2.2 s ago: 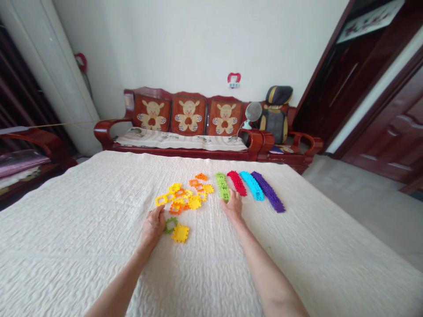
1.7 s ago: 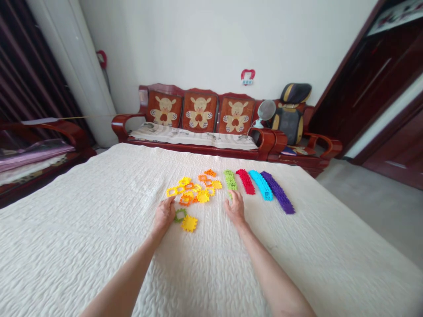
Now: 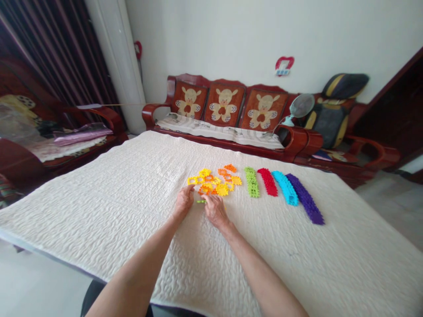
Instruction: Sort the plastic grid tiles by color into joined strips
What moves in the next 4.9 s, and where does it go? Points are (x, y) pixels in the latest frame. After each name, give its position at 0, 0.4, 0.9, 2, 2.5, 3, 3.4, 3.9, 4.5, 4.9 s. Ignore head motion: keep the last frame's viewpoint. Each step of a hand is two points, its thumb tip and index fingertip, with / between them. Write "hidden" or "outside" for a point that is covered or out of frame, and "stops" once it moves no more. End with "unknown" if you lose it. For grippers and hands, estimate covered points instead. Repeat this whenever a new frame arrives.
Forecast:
green frame tile: (202, 202) (240, 201) (240, 205) (254, 195) stops
solid yellow tile: (237, 180) (237, 180) (237, 180) (237, 180) (237, 180) (237, 180) (237, 180) (237, 180) (221, 182) (218, 180)
yellow frame tile: hidden hidden hidden hidden hidden (228, 185) (228, 185) (228, 185) (221, 186) (216, 188)
left hand: (189, 192)/(195, 186) (190, 192)/(195, 187) (190, 192)/(195, 187) (190, 192)/(195, 187) (185, 181)/(188, 176) (202, 172)/(203, 168) (202, 174)/(205, 169) (196, 173)/(202, 168) stops
right hand: (207, 202)/(201, 197) (242, 201)/(239, 193) (238, 206)/(240, 196) (231, 190)/(229, 181) (230, 189)/(231, 181) (229, 190)/(232, 182) (230, 190)/(233, 182) (229, 190)/(236, 181) (227, 189)/(227, 180) (227, 190)/(224, 184)

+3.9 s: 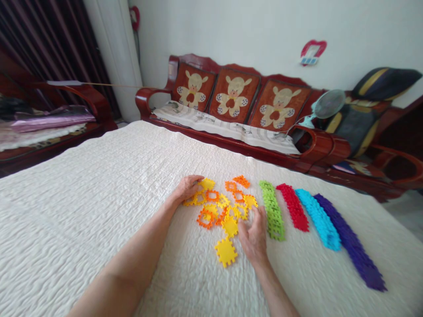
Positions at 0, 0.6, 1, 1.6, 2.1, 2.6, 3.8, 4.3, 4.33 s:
solid yellow tile: (251, 202) (230, 203) (223, 199) stops
yellow frame tile: (240, 211) (230, 212) (222, 213) stops
left hand: (195, 186)/(203, 179) (196, 186)/(203, 181) (197, 184)/(203, 181) (196, 181)/(201, 179) (193, 176)/(198, 174) stops
right hand: (241, 219)/(251, 206) (239, 220)/(239, 205) (238, 220)/(234, 209) (244, 183)/(247, 178) (241, 183)/(242, 178) stops

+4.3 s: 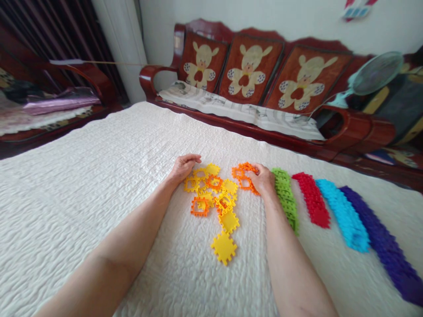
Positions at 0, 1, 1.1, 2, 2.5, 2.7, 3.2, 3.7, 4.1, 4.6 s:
solid yellow tile: (212, 169) (212, 169) (211, 169) (207, 168) (205, 168) (204, 166) (215, 167) (240, 169) (238, 173) (238, 173)
small stack of yellow frame tiles: (192, 185) (192, 185) (192, 185) (192, 185) (192, 185) (192, 185) (192, 185) (192, 185) (192, 185) (185, 190)
joined orange tiles: (247, 168) (213, 170) (211, 170) (213, 171) (214, 171) (213, 175) (206, 172) stops
orange frame tile: (238, 173) (207, 176) hidden hidden hidden hidden hidden hidden hidden hidden
orange frame tile: (245, 183) (217, 185) (216, 185) hidden hidden hidden hidden hidden hidden hidden
solid orange tile: (255, 188) (228, 192) (227, 193) hidden hidden hidden hidden (234, 191) stops
left hand: (196, 162)/(201, 159) (196, 164)/(203, 161) (198, 170)/(207, 164) (204, 174)/(213, 161) (199, 167)/(207, 162) (198, 163)/(205, 158) (209, 163)/(211, 158) (204, 173)/(206, 166) (200, 167)/(203, 163) (194, 158)/(197, 156)
right hand: (250, 171)/(250, 166) (224, 168)/(222, 165) (224, 171)/(219, 168) (219, 173)/(217, 167) (218, 173)/(216, 170) (216, 175)/(214, 172) (219, 166)/(216, 165) (234, 167)/(235, 160) (201, 185)/(197, 182) (191, 194)/(193, 179)

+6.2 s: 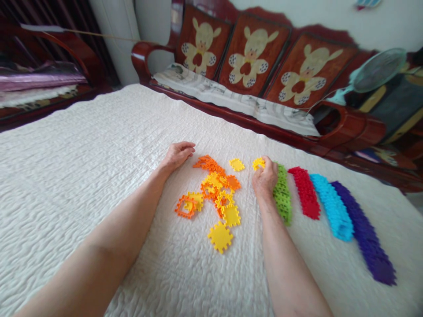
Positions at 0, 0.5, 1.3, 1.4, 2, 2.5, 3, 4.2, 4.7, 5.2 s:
solid yellow tile: (237, 165) (237, 165) (237, 165) (237, 165) (237, 165) (237, 165) (237, 165) (238, 165) (245, 157) (251, 173)
small stack of yellow frame tiles: (259, 165) (248, 175) (249, 175) (249, 175) (244, 169) (251, 176) (249, 177) hidden (248, 177) (248, 177)
right hand: (260, 169)/(260, 157) (246, 177)/(247, 167) (247, 182)/(247, 169) (248, 182)/(247, 169) (238, 171)/(243, 163) (251, 181)/(246, 166) (246, 183)/(245, 169) (241, 172)/(241, 161) (252, 155)/(246, 154) (261, 166)/(253, 165)

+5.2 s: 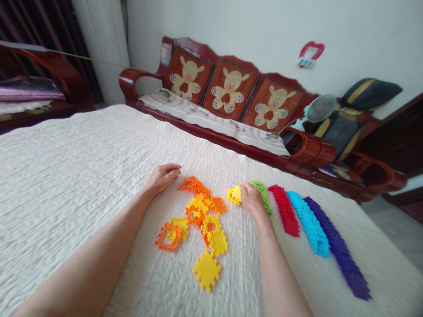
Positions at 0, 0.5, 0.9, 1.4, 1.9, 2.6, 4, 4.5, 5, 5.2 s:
solid yellow tile: (200, 203) (200, 203) (200, 203) (200, 203) (200, 203) (200, 203) (229, 193) (239, 181) stops
solid yellow tile: (235, 194) (233, 195) (233, 194) (239, 181) (240, 179) (240, 179) (240, 179) hidden hidden hidden
small stack of yellow frame tiles: (231, 197) (233, 197) (233, 196) (239, 184) (240, 182) (240, 182) (240, 182) hidden hidden hidden
solid orange tile: (219, 205) (219, 205) (219, 205) (219, 205) (219, 205) (214, 184) (210, 181) stops
left hand: (180, 171)/(182, 169) (180, 171)/(182, 169) (180, 171)/(182, 169) (181, 171)/(182, 169) (179, 171)/(181, 169) (187, 183)/(194, 178) (179, 182)/(191, 176) stops
right hand: (244, 186)/(236, 184) (241, 187)/(235, 186) (230, 201)/(230, 186) (236, 189)/(235, 178) (226, 195)/(223, 176) (212, 192)/(209, 179) (228, 197)/(229, 187) (238, 186)/(241, 175) (238, 187)/(242, 175) (231, 190)/(230, 179)

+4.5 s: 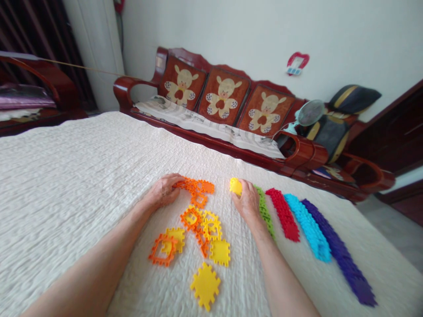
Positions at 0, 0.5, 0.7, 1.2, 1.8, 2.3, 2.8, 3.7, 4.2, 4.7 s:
yellow frame tile: (212, 229) (212, 229) (212, 229) (206, 229) (217, 203) (220, 210) (222, 210) (236, 188) stops
right hand: (235, 192)/(238, 180) (236, 192)/(238, 180) (228, 195)/(227, 185) (213, 214)/(211, 214) (221, 198)/(218, 196) (224, 213)/(218, 201) (222, 215)/(218, 205) (237, 194)/(237, 180) (207, 209)/(196, 206) (203, 220)/(184, 207)

